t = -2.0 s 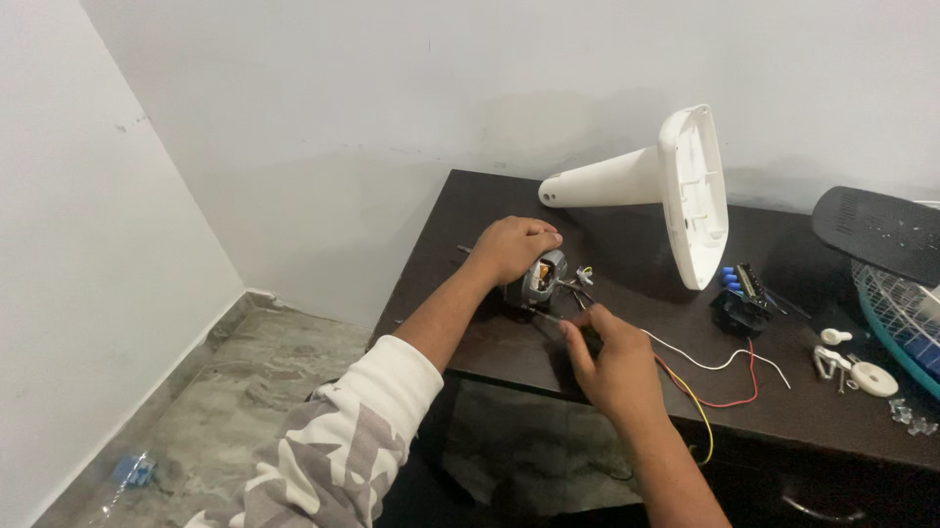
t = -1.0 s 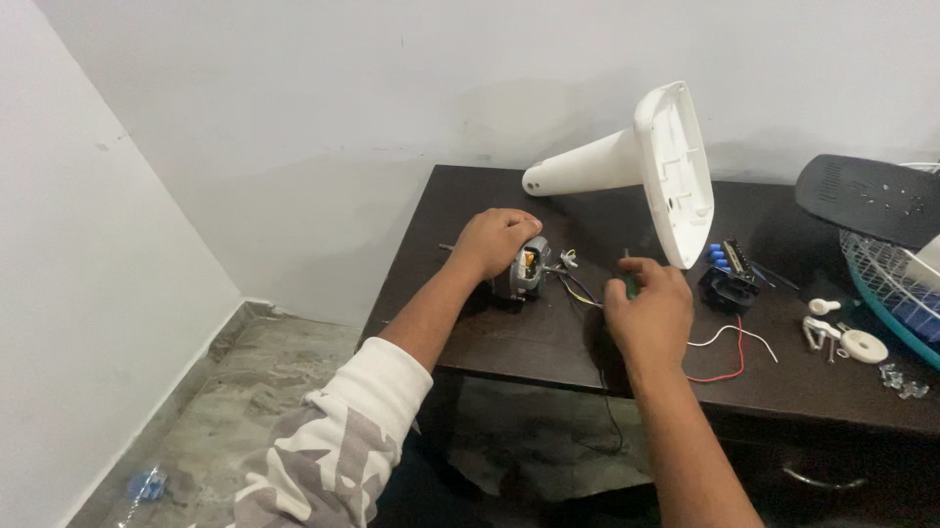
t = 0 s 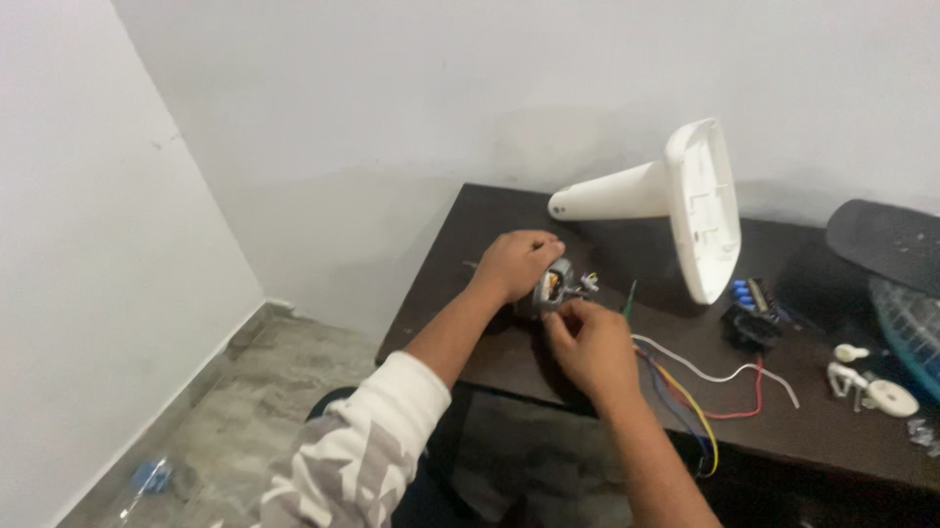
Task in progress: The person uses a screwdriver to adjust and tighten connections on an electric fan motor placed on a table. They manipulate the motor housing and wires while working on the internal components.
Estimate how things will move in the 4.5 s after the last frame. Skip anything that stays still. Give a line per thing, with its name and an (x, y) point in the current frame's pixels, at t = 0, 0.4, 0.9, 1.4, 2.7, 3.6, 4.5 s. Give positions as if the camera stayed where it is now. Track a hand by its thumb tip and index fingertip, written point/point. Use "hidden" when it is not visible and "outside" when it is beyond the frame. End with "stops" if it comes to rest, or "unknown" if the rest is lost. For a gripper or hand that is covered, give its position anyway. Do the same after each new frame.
left hand: (560, 241)/(555, 245) (547, 229)/(544, 232) (528, 236)/(532, 247) (534, 235)/(532, 253) (532, 238)/(527, 244) stops
right hand: (549, 313)/(558, 315) (554, 317)/(560, 318) (547, 321)/(555, 323) (553, 323)/(560, 320) (553, 327)/(562, 322) (548, 326)/(562, 328) (558, 331)/(573, 333)

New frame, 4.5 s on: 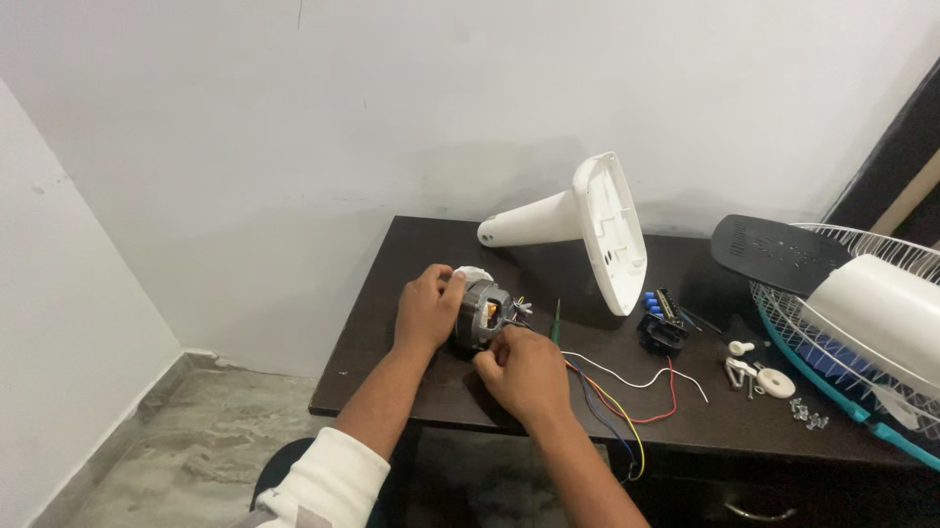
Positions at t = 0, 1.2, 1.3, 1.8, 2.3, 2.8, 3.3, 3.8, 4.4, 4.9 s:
grey fan motor with wires: (480, 312) (483, 307) (483, 307) (483, 307) (483, 307) (483, 307) (477, 311) (477, 319) (507, 334) (516, 324)
left hand: (459, 273)/(451, 276) (465, 282)/(456, 263) (457, 294)/(465, 286) (509, 302)/(486, 260) (534, 356)/(520, 334) (482, 299)/(468, 259) (473, 312)/(467, 280) (479, 322)/(474, 293) (510, 335)/(508, 309) (510, 327)/(511, 303)
right hand: (485, 355)/(500, 356) (490, 357)/(487, 348) (514, 350)/(513, 329) (548, 326)/(508, 298) (556, 348)/(527, 321) (488, 335)/(493, 329) (473, 341)/(480, 338) (477, 359)/(492, 356) (511, 368)/(521, 370) (523, 367)/(531, 363)

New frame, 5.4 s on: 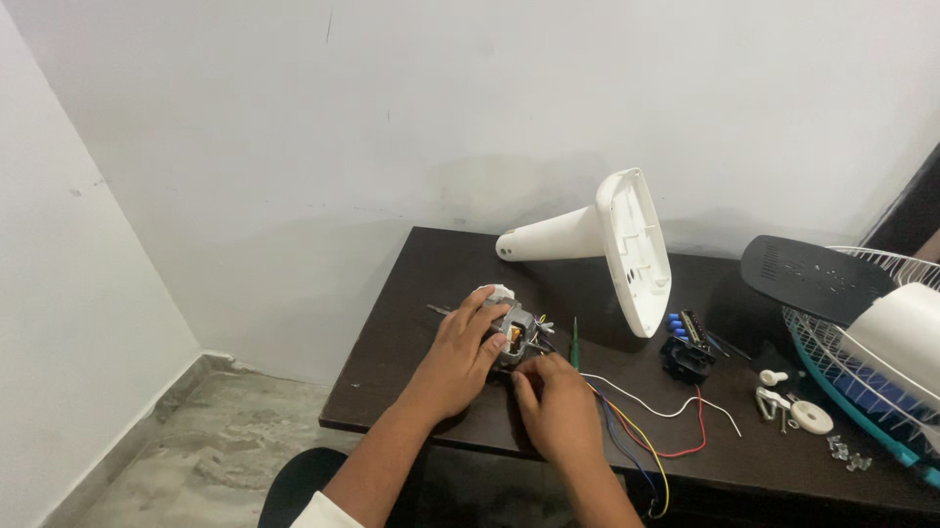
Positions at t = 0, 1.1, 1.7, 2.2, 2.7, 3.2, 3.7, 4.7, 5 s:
grey fan motor with wires: (507, 330) (447, 296) (440, 301) (400, 301) (388, 299) (397, 306) (416, 316) (408, 299) (408, 301)
green screwdriver: (574, 346) (574, 346) (574, 346) (574, 346) (519, 328) (520, 345) (447, 393) (523, 331) (475, 340)
long metal screw: hidden (720, 388) (706, 385) stops
left hand: (501, 337)/(505, 307) (452, 312)/(432, 257) (441, 321)/(411, 243) (392, 319)/(396, 262) (359, 313)/(382, 274) (383, 339)/(398, 262) (406, 371)/(419, 276) (421, 265)/(402, 274) (389, 260)/(394, 287)
right hand: (514, 377)/(523, 375) (709, 406)/(721, 401) (707, 410)/(720, 404) (581, 361)/(579, 340) (504, 337)/(516, 328) (522, 369)/(508, 349) (437, 421)/(442, 398) (505, 307)/(500, 313) (461, 327)/(461, 320)

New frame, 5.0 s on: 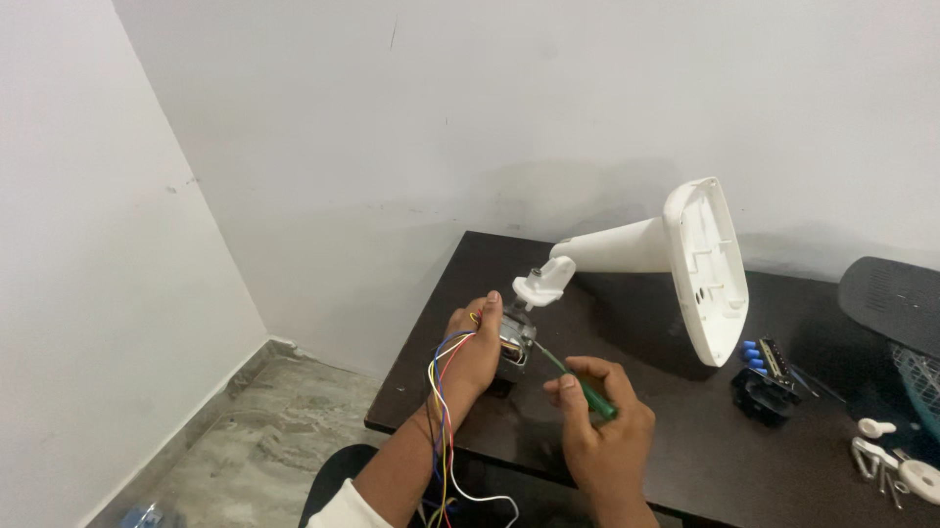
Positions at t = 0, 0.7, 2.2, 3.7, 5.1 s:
green screwdriver: (579, 383) (582, 379) (572, 378) (561, 360) (573, 369)
left hand: (495, 294)/(497, 319) (525, 325)/(486, 312) (529, 340)/(492, 302) stops
right hand: (569, 373)/(568, 364) (571, 369)/(574, 365) (563, 377)/(566, 361) (575, 367)/(548, 373) (562, 364)/(576, 368)

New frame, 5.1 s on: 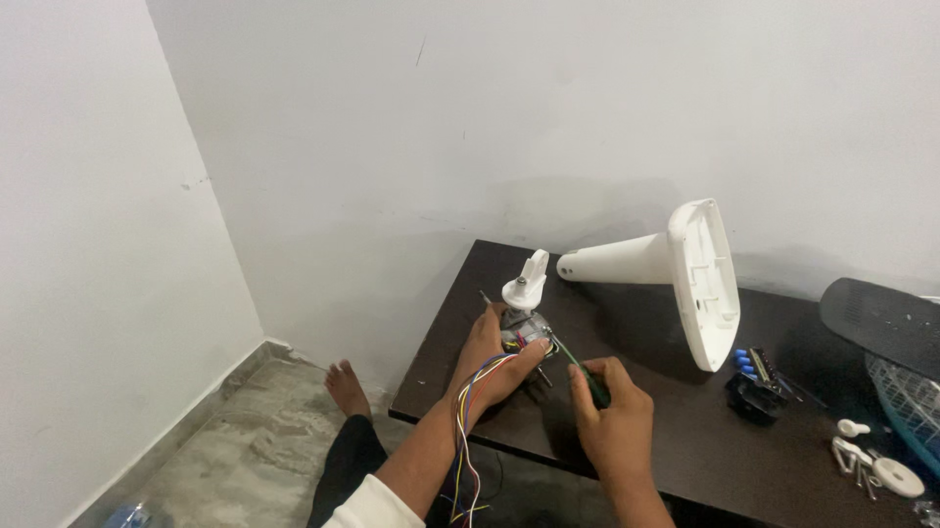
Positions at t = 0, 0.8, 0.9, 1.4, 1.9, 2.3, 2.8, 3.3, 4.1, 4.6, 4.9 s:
left hand: (541, 347)/(507, 303) (543, 352)/(515, 301) (543, 354)/(518, 303) (540, 354)/(530, 318) (546, 360)/(541, 319) (549, 360)/(539, 330) (545, 353)/(520, 315) (546, 356)/(526, 312) (543, 354)/(521, 313) (545, 358)/(524, 317) (548, 359)/(530, 319)
right hand: (572, 368)/(584, 373) (592, 358)/(587, 373) (589, 368)/(590, 369) (582, 376)/(585, 370) (577, 381)/(574, 372) (575, 381)/(581, 371) (574, 388)/(572, 361) (571, 389)/(571, 377) (566, 383)/(574, 377) (571, 386)/(579, 380) (569, 391)/(566, 372)

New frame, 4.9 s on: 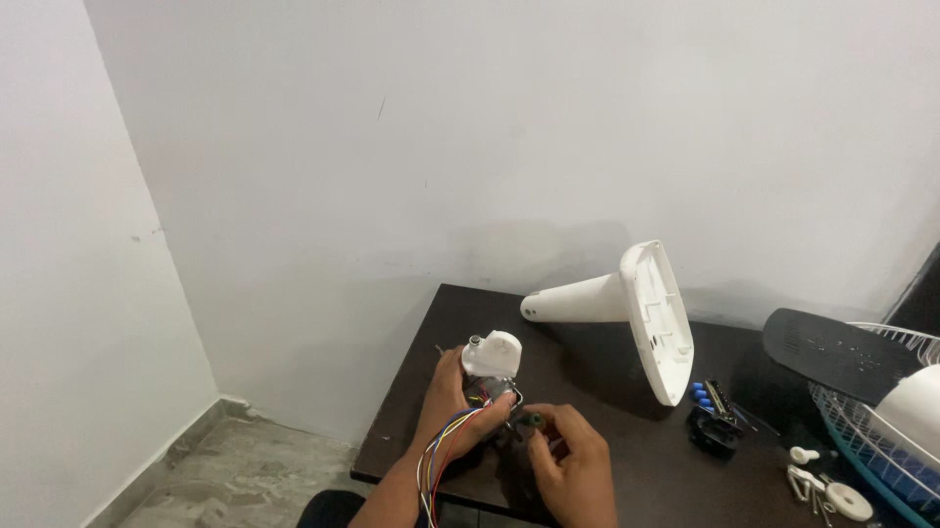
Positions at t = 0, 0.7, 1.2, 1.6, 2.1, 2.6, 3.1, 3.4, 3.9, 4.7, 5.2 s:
green screwdriver: (533, 421) (531, 375) (543, 385) (551, 388) (559, 389) stops
left hand: (509, 401)/(489, 361) (508, 404)/(486, 360) (517, 408)/(495, 359) (524, 416)/(495, 355) (526, 422)/(498, 363) (527, 423)/(495, 359) (528, 427)/(498, 362) (526, 423)/(496, 359) (525, 422)/(492, 357) (522, 412)/(472, 338) (523, 412)/(479, 344)
right hand: (531, 432)/(527, 412) (522, 385)/(523, 386) (525, 388)/(523, 389) (529, 386)/(527, 388) (528, 387)/(528, 394) (535, 389)/(530, 394) (532, 395)/(533, 404) (535, 391)/(536, 399) (533, 390)/(531, 394) stops

